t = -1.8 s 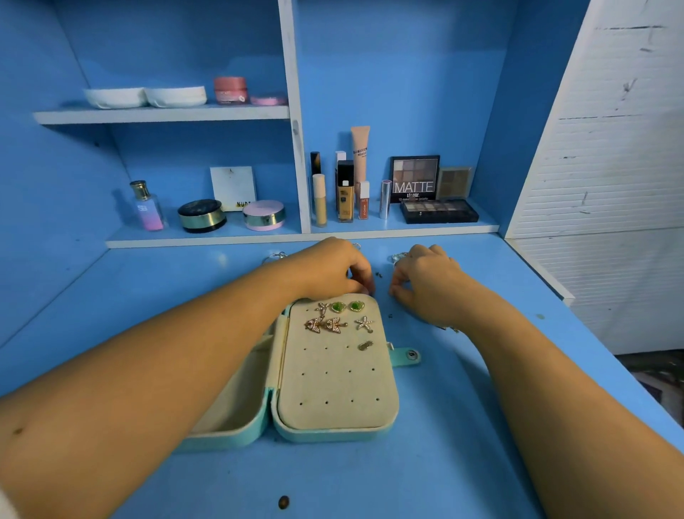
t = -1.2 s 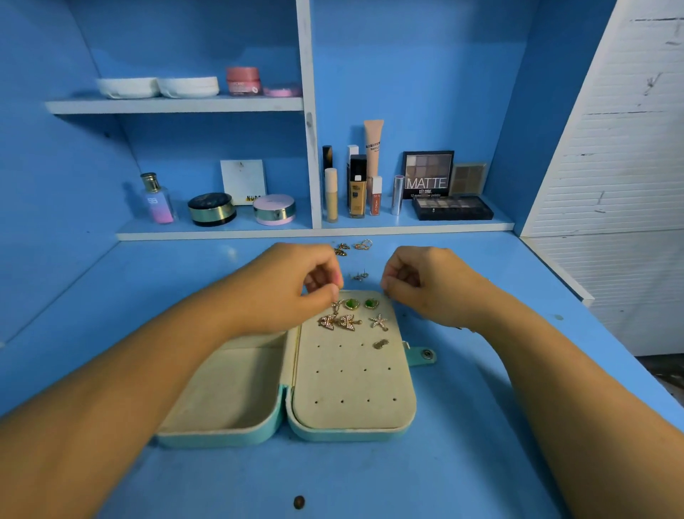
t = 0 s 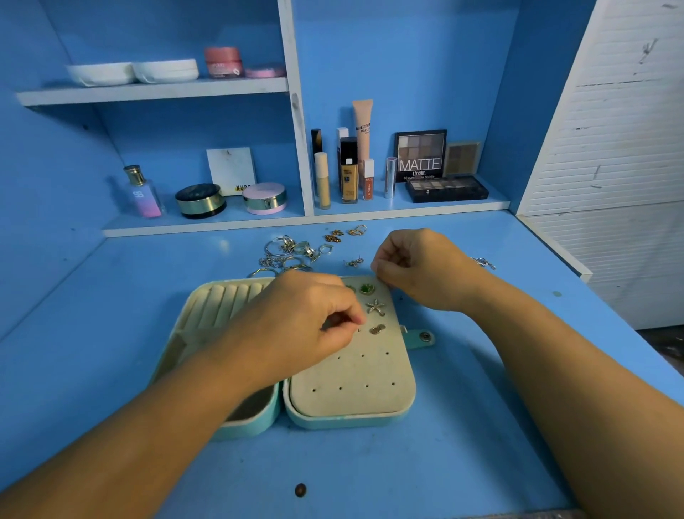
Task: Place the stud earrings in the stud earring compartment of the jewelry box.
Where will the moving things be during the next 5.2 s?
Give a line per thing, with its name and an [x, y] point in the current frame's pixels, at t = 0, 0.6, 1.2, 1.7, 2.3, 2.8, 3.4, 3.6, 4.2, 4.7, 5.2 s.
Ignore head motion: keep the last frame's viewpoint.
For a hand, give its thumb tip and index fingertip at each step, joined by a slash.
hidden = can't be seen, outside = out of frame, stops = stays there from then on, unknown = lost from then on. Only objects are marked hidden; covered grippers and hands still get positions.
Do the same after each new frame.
beige perforated earring panel of jewelry box: [349, 351] [350, 344] [318, 316] [291, 317] [282, 320] [284, 320] [288, 317] stops
left hand: [356, 326]/[367, 325] [340, 304]/[337, 287] [323, 292]/[337, 225] [307, 298]/[307, 226] [297, 293]/[298, 221] [305, 299]/[299, 220] [295, 295]/[300, 221] [293, 295]/[299, 221] [293, 295]/[300, 223] [299, 294]/[298, 218] [300, 291]/[299, 215]
right hand: [372, 261]/[378, 269] [375, 246]/[376, 259] [366, 216]/[358, 224] [336, 257]/[337, 262] [358, 290]/[350, 294] [347, 308]/[340, 305] [349, 306]/[355, 307] [345, 302]/[348, 304] [349, 309]/[342, 308] [331, 283]/[330, 284] [308, 280]/[306, 283]

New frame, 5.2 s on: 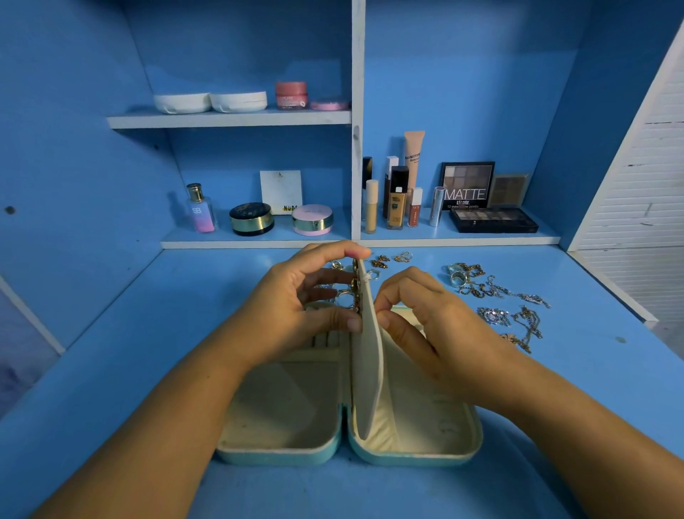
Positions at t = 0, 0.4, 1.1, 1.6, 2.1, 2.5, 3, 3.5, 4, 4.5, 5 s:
beige perforated earring panel of jewelry box: [369, 348] [370, 348] [370, 348] [370, 349] [371, 350] [372, 349] [404, 353] [416, 380] stops
left hand: [372, 323]/[375, 249] [371, 326]/[374, 250] [376, 332]/[376, 253] [375, 328]/[374, 253] [373, 327]/[376, 252] [373, 326]/[376, 252] [386, 328]/[387, 256] [380, 349]/[369, 291] [382, 347]/[371, 291] [384, 347]/[372, 288] [377, 311]/[386, 309]
right hand: [376, 312]/[372, 314] [374, 312]/[373, 316] [371, 312]/[367, 315] [373, 321]/[368, 313] [375, 318]/[373, 310] [369, 317]/[368, 314] [424, 258]/[400, 262] [425, 307]/[419, 297] [417, 280]/[403, 268] [424, 281]/[414, 277] [375, 299]/[373, 275]

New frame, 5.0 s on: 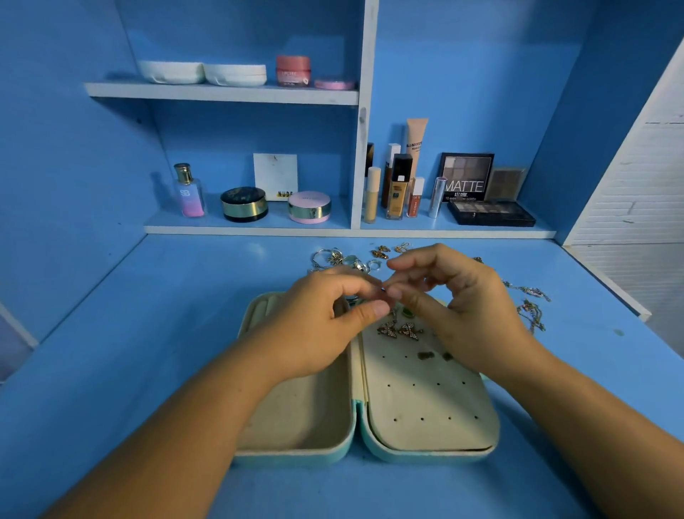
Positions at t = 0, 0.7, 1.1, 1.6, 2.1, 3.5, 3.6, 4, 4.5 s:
beige perforated earring panel of jewelry box: [429, 375] [429, 375] [429, 375] [429, 373] [427, 373] [408, 347] [405, 346] [398, 346] [390, 341]
small metallic stud earring: [385, 289] [385, 303] [378, 318] [397, 336] [411, 349] hidden hidden hidden hidden
left hand: [390, 303]/[400, 301] [389, 305]/[388, 312] [382, 322]/[381, 325] [394, 336]/[390, 339] [402, 339]/[396, 349] [388, 324]/[405, 236] [388, 326]/[405, 237] [385, 331]/[399, 238] [383, 327]/[389, 236]
right hand: [390, 290]/[390, 265] [392, 303]/[388, 282] [416, 300]/[415, 291] [410, 304]/[431, 297] [410, 304]/[428, 293] [443, 267]/[413, 235] [445, 263]/[416, 235] [465, 277]/[454, 270] [438, 270]/[440, 272]

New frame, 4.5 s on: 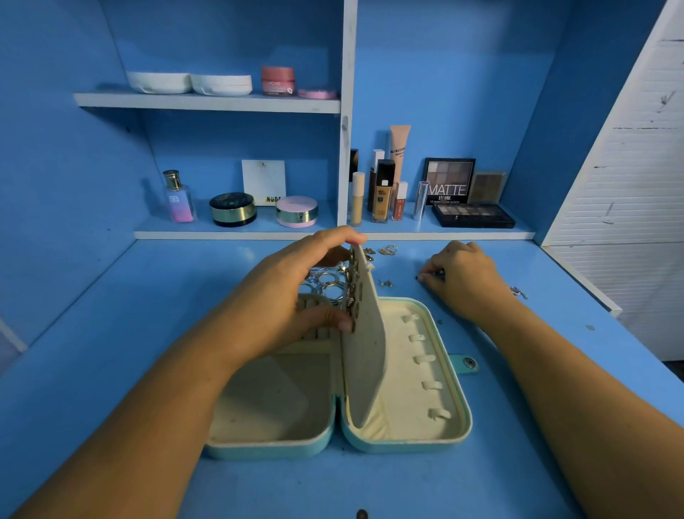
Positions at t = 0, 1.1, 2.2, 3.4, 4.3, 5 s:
tiny earring back: [418, 278] hidden [389, 344] hidden hidden hidden
right hand: [420, 271]/[423, 273] [414, 265]/[416, 263] [390, 330]/[381, 327] [360, 319]/[361, 326] [356, 320]/[353, 333] [354, 324]/[356, 329]

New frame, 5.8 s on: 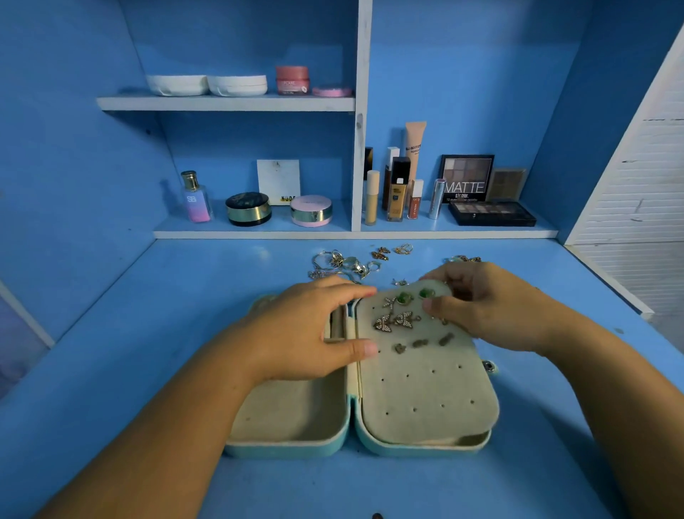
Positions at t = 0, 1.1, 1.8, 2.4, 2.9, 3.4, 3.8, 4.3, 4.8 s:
small metallic stud earring: [401, 282] [401, 282] [401, 282] [400, 284] [404, 264] [379, 332] [391, 344] [387, 331] [379, 347]
left hand: [385, 346]/[381, 280] [385, 340]/[383, 286] [384, 341]/[383, 288] [383, 343]/[383, 288] [383, 340]/[381, 292] [376, 325]/[377, 305] [394, 346]/[399, 339] [388, 327]/[390, 331] [384, 334]/[390, 341]
right hand: [420, 299]/[415, 297] [405, 280]/[398, 274] [409, 275]/[393, 264] [404, 286]/[394, 277] [405, 261]/[404, 264] [392, 332]/[383, 331] [423, 303]/[417, 296] [415, 304]/[412, 286] [428, 296]/[415, 283]

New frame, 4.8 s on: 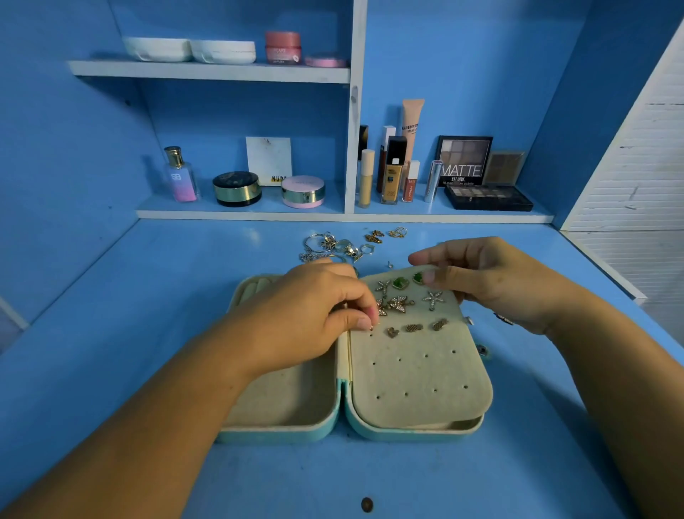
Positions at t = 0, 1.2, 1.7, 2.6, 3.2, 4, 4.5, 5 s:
beige perforated earring panel of jewelry box: [418, 348] [415, 334] [387, 320] [359, 323] [349, 320] [358, 322] stops
left hand: [377, 317]/[383, 324] [375, 324]/[392, 264] [353, 306]/[407, 216] [353, 252]/[369, 234] [349, 261]/[351, 238] [351, 257]/[371, 219] [361, 284]/[370, 225] [360, 287]/[370, 225]
right hand: [422, 279]/[409, 266] [448, 261]/[411, 240] [402, 272]/[371, 243] [447, 306]/[447, 306] [398, 292]/[402, 296] [365, 316]/[365, 331] stops

